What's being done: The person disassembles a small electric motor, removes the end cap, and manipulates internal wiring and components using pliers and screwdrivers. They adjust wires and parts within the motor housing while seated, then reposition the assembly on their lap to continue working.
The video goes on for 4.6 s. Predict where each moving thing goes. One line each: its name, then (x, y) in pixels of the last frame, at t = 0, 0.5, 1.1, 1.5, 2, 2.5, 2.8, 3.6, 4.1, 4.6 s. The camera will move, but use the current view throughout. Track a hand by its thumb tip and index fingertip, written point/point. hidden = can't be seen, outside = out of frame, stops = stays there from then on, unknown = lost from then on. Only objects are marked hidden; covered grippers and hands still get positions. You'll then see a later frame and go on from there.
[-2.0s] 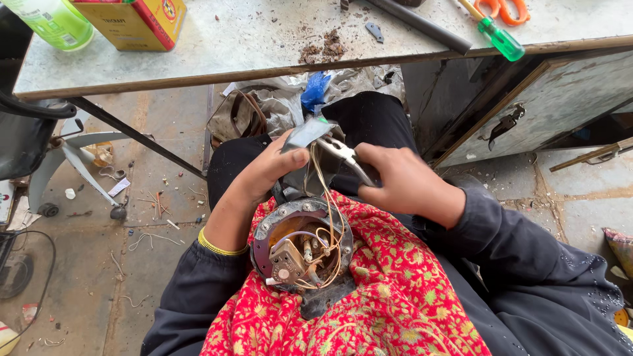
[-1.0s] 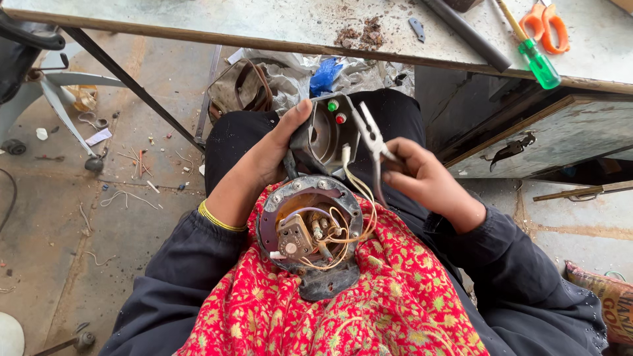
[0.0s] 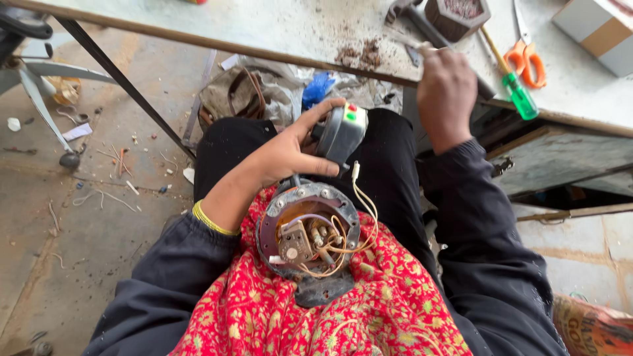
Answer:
round motor housing with wires: (309, 231) (309, 231) (304, 226) (305, 225) (316, 209) (332, 180) (340, 184) (357, 182) (319, 145) (327, 162)
dark end cap with red and green lights: (341, 133) (345, 137) (414, 114) (386, 132) hidden hidden hidden hidden hidden hidden
metal pliers: (415, 45) (428, 62) stops
left hand: (335, 174)/(344, 102) (309, 122)/(334, 131) (314, 126)/(338, 135) (317, 124)/(329, 145) (320, 116)/(328, 130) (307, 109)/(316, 118) (318, 111)/(325, 120) (335, 134)/(347, 150) (279, 109)/(306, 109) (284, 132)/(305, 138)
right hand: (428, 66)/(425, 47) (382, 118)/(360, 104) (424, 97)/(413, 90) (402, 126)/(395, 121) (402, 149)/(394, 126) (386, 185)/(392, 177) (413, 158)/(418, 157) (438, 145)/(431, 140) (429, 93)/(426, 71) outside

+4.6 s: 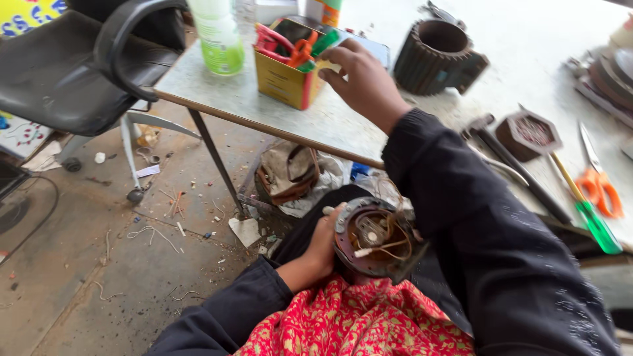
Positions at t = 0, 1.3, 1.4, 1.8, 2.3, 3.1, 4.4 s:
round motor housing with wires: (374, 239) (401, 288) (401, 285) stops
small green screwdriver: (322, 45) (518, 337) (513, 343) (490, 309) (484, 303) (464, 299) (473, 310)
left hand: (340, 207)/(356, 215) (381, 233)/(398, 247) (381, 230)/(398, 245) (382, 228)/(398, 244) (381, 227)/(397, 244) (381, 226)/(393, 247) (388, 320)/(420, 271)
right hand: (321, 78)/(324, 64) (612, 355)/(577, 335) outside/(579, 341) (563, 337)/(543, 304) (547, 335)/(540, 292) (499, 321)/(521, 284) (484, 313)/(481, 294)

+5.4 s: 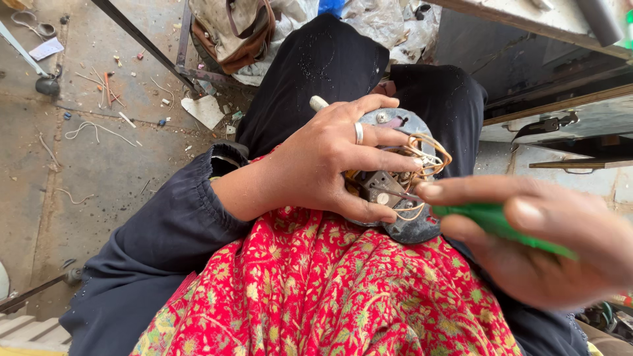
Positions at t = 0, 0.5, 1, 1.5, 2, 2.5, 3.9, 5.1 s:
small green screwdriver: (470, 216) (473, 215) (496, 210) (478, 219) (477, 223) (481, 213) (453, 199) (519, 212)
right hand: (469, 219)/(467, 177) (501, 210)/(476, 175) (550, 189)/(483, 209) (500, 217)/(458, 197) (524, 218)/(468, 210) (535, 195)/(472, 205) (437, 216)/(460, 170) (514, 216)/(555, 182)

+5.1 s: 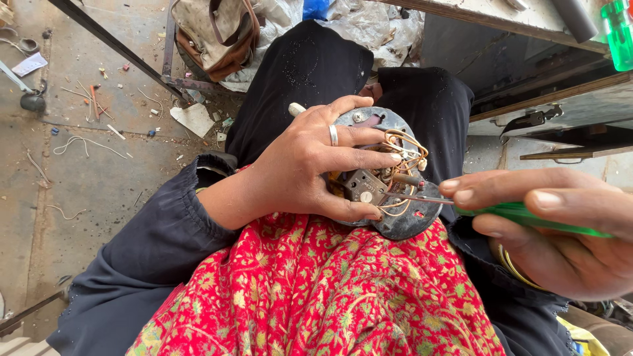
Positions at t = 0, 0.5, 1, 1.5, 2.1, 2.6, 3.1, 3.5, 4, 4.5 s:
round motor housing with wires: (380, 173) (380, 174) (372, 174) (376, 178) (371, 180) (363, 184) (358, 195) (356, 200) (356, 200) (369, 207)
small green screwdriver: (494, 209) (483, 199) (467, 205) (492, 199) outside stops
large green screwdriver: hidden hidden hidden hidden hidden outside outside (326, 86) (293, 123) outside
left hand: (370, 218)/(392, 163) (371, 218)/(393, 165) (367, 216)/(387, 164) (366, 221)/(390, 170) (361, 214)/(382, 160) (351, 213)/(372, 159) (351, 182)/(369, 157) (301, 118)/(297, 59) (267, 103)/(299, 98) outside
right hand: (494, 212)/(526, 178) (481, 206)/(509, 170) (463, 216)/(496, 164) (496, 157)/(494, 136) outside outside (415, 45)/(407, 20) (386, 97)/(373, 75) (361, 128)/(354, 106) (372, 125)/(359, 108)

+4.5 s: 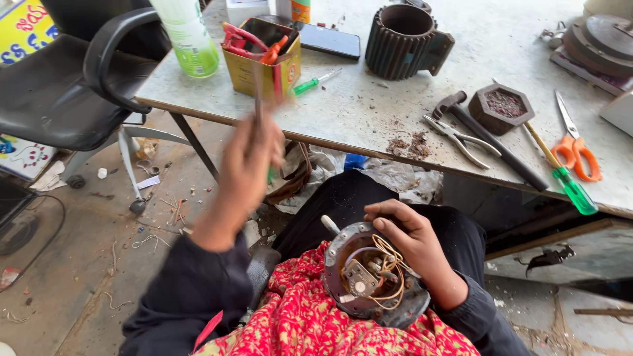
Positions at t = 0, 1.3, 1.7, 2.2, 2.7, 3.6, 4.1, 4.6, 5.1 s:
round motor housing with wires: (370, 273) (379, 269) (384, 271) (379, 270) (379, 270) (373, 272) (370, 257) (386, 270) (390, 269)
small green screwdriver: (315, 82) (315, 82) (328, 77) (407, 154) (392, 196) (416, 193) (483, 243) (495, 297) (471, 315)
large green screwdriver: (261, 124) (220, 9) (259, 12) (259, 12) hidden hidden hidden hidden hidden
left hand: (271, 129)/(284, 108) (296, 22)/(294, 19) (317, 85)/(317, 75) (393, 166)/(399, 144) (368, 162)/(377, 152) (375, 235)/(386, 235) (373, 219)/(383, 221) (396, 237)/(408, 240) (398, 236)/(410, 236)
right hand: (377, 222)/(369, 210) (385, 221)/(376, 219) (388, 219)/(380, 216) (399, 207)/(414, 172) (385, 217)/(387, 188) (418, 218)/(427, 201) (488, 254)/(504, 237) (498, 297)/(532, 280) (466, 321)/(502, 305)

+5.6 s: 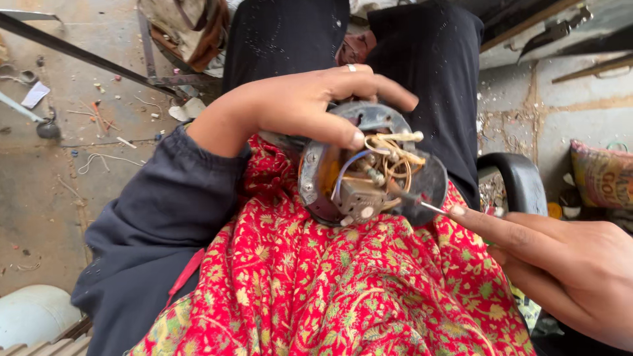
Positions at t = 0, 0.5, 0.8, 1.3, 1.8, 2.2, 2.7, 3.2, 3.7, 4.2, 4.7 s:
round motor housing with wires: (364, 166) (388, 161) (396, 160) (409, 152) (405, 151) (406, 157) (408, 158) (406, 149) (405, 158) (406, 162) (386, 139)
small green screwdriver: (440, 212) (438, 217) (445, 215) (473, 212) (504, 209) (473, 211) (497, 226) (469, 203) (463, 210) (479, 228) (525, 213)
left hand: (358, 148)/(414, 98) (375, 138)/(418, 105) (378, 134)/(417, 102) (389, 129)/(421, 94) (382, 126)/(415, 94) (382, 132)/(415, 99) (384, 134)/(418, 101) (379, 122)/(414, 94) (387, 132)/(419, 105) (388, 142)/(426, 113) (361, 107)/(395, 83)
right hand: (499, 262)/(459, 208) (509, 269)/(472, 218) (514, 266)/(475, 219) (498, 253)/(482, 204) (540, 238)/(480, 188) (497, 238)/(475, 205) (506, 247)/(479, 210) (555, 264)/(487, 196) (567, 274)/(486, 202) (541, 281)/(495, 216) (561, 262)/(526, 192)

